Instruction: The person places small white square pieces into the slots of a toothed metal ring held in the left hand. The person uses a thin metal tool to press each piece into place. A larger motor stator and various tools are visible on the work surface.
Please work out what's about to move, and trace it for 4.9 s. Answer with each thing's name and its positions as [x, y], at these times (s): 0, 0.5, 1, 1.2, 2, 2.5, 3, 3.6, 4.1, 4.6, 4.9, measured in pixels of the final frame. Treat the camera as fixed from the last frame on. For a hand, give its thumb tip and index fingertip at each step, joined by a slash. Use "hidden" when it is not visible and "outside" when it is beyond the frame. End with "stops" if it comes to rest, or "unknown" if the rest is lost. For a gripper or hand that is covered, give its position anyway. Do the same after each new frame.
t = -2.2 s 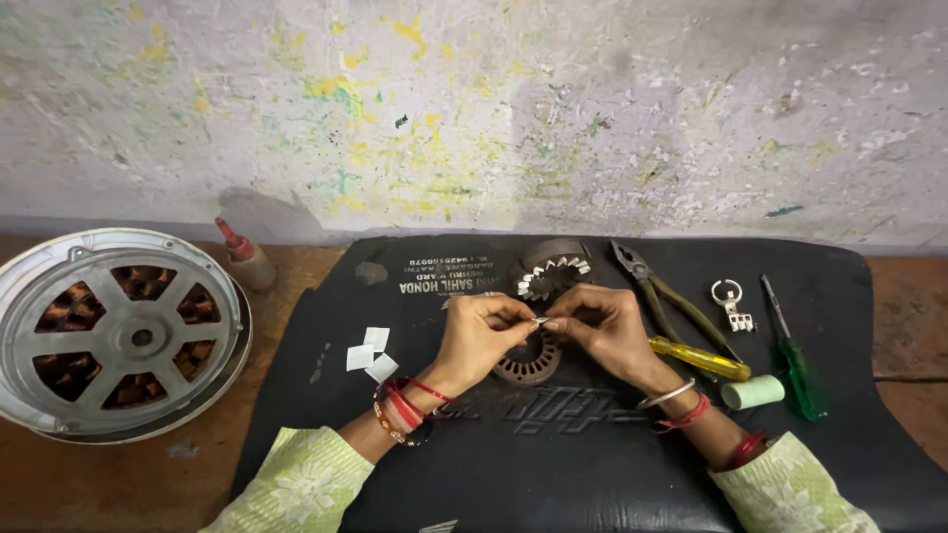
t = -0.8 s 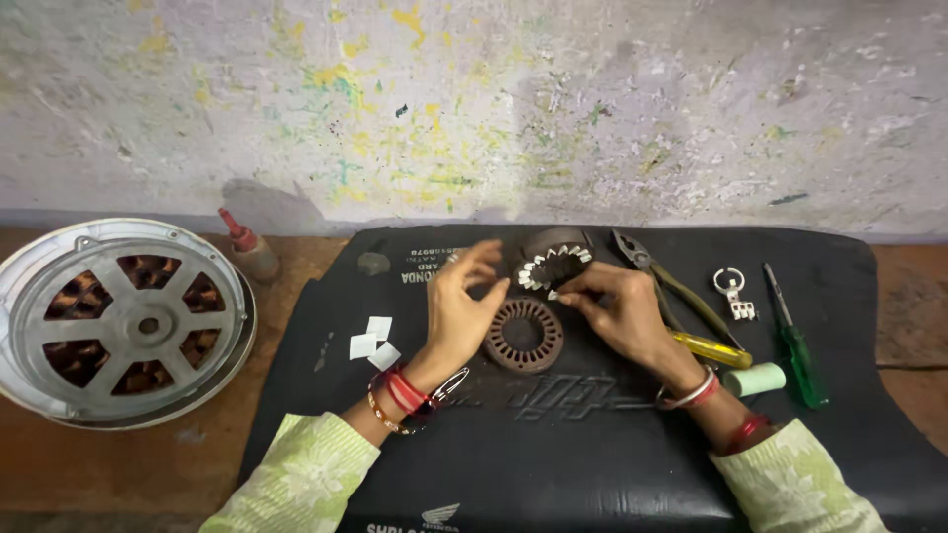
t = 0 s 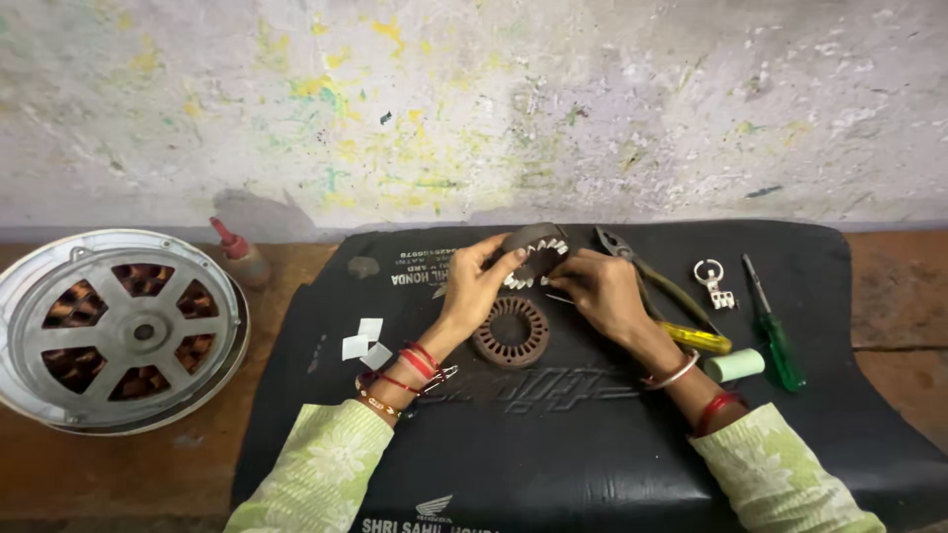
folded white paper piece: [544, 280] [530, 286] stops
left hand: [522, 252]/[522, 238] [523, 257]/[519, 245] [526, 251]/[527, 250] [527, 250]/[531, 252] [532, 252]/[525, 275] [530, 255]/[530, 267] [533, 257]/[534, 263] [533, 256]/[533, 263] [533, 260]/[532, 254] [525, 258]/[521, 251] [525, 260]/[523, 254]
right hand: [555, 284]/[554, 275] [541, 286]/[543, 277] [536, 285]/[540, 277] [535, 285]/[538, 277] [539, 288]/[540, 281] [536, 290]/[540, 280] [536, 288]/[539, 279] [534, 291]/[538, 279] [543, 299]/[549, 284] [532, 295]/[544, 284] [532, 291]/[546, 282]

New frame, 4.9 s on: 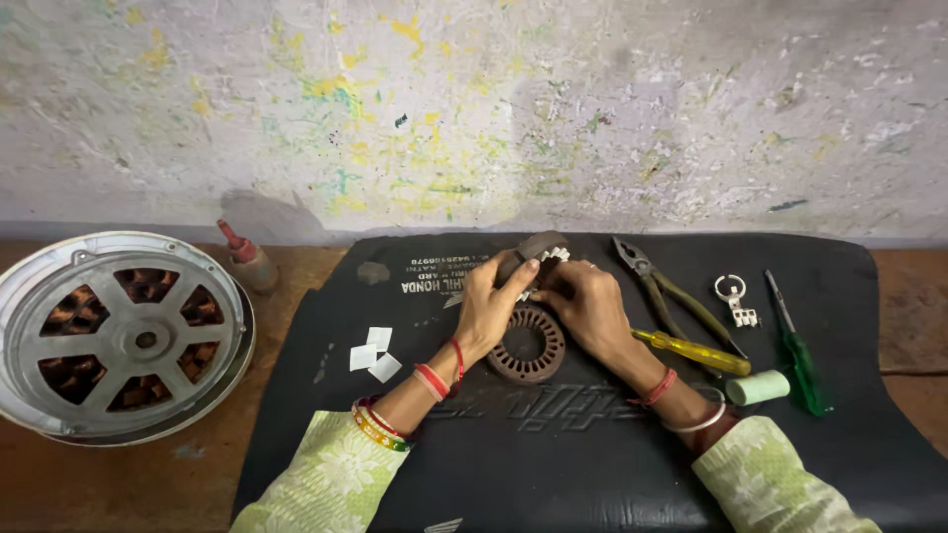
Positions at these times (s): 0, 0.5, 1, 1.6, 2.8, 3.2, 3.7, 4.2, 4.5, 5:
white square paper piece: [379, 338] [379, 338] hidden hidden [548, 334] stops
yellow-handled screwdriver: [675, 345] [675, 345] [675, 345] [675, 345] [721, 340] [685, 325] [684, 326] [681, 319] stops
left hand: [533, 264]/[530, 257] [534, 265]/[525, 255] [520, 263]/[510, 238] [385, 330]/[390, 299] [547, 328]/[544, 320] stops
right hand: [539, 295]/[553, 286] [541, 293]/[557, 285] [573, 285]/[579, 277] [582, 270]/[578, 259] [594, 312]/[592, 299] [576, 331]/[574, 325] [571, 328]/[570, 325] [575, 344]/[572, 339] [574, 329]/[573, 325] [572, 359]/[572, 353]

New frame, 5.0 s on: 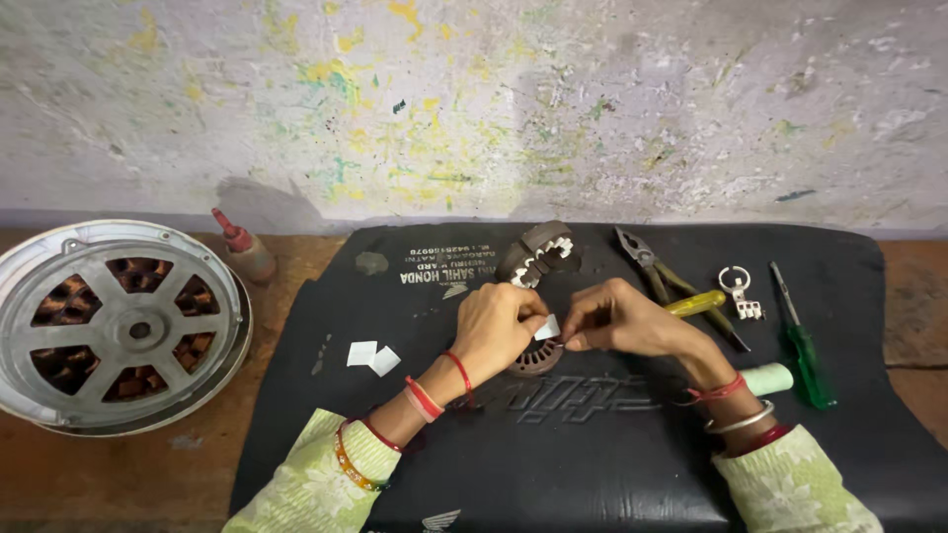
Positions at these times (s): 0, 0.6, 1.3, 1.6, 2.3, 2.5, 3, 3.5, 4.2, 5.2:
white square paper piece: [547, 327] [550, 330] [565, 304] [557, 306] [553, 324] stops
left hand: [545, 317]/[545, 311] [549, 310]/[549, 306] [559, 316]/[553, 302] [543, 316]/[543, 307] [531, 329]/[539, 323] [529, 328]/[538, 322] [531, 329]/[535, 329] [537, 330]/[535, 332] [537, 332]/[540, 331] [547, 330]/[551, 324]
right hand: [571, 348]/[571, 343] [555, 349]/[560, 321] [583, 303]/[582, 298] [584, 303]/[577, 297] [568, 315]/[568, 308] [571, 313]/[570, 307] [571, 315]/[570, 311] [569, 326]/[571, 321] [579, 315]/[577, 312] [581, 311]/[579, 300]

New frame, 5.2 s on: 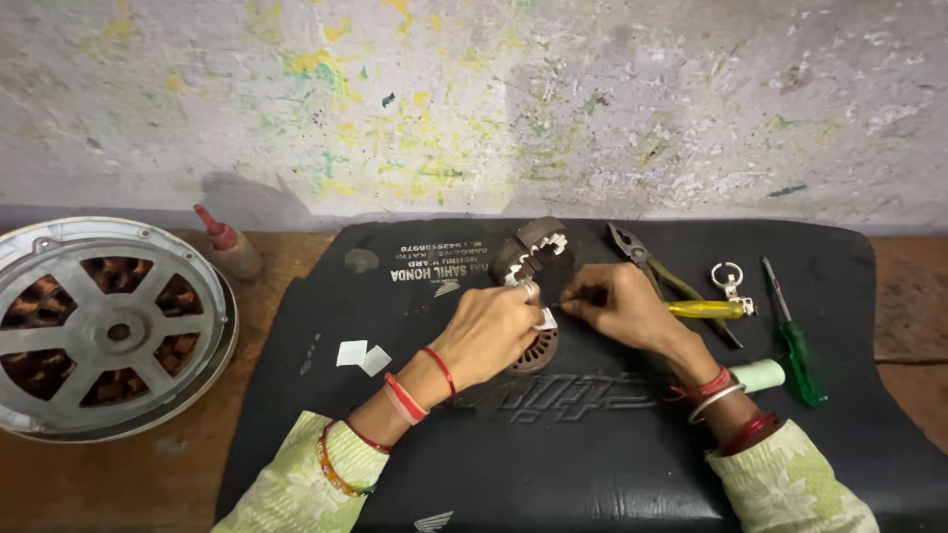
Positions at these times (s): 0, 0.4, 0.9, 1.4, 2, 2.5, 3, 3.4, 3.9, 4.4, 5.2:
white square paper piece: [545, 320] [547, 305] [542, 303] [542, 300] [547, 288] [546, 285] [548, 287] [543, 293] [546, 291] [544, 292] [547, 282]
yellow-handled screwdriver: [681, 308] [701, 353] stops
left hand: [537, 329]/[541, 323] [542, 301]/[544, 292] [537, 296]/[542, 297] [539, 292]/[543, 292] [542, 290]/[546, 288] [552, 304]/[548, 279] [549, 303]/[548, 272] [537, 286]/[545, 277] [541, 288]/[541, 268] [537, 287]/[539, 278] [539, 295]/[542, 266]
right hand: [571, 310]/[569, 299] [583, 288]/[569, 265] [554, 320]/[557, 279] [552, 315]/[555, 297] [567, 299]/[564, 287] [566, 294]/[563, 284] [562, 305]/[559, 258] [552, 310]/[552, 270] [551, 310]/[556, 272] [552, 310]/[551, 270] [554, 301]/[557, 264]

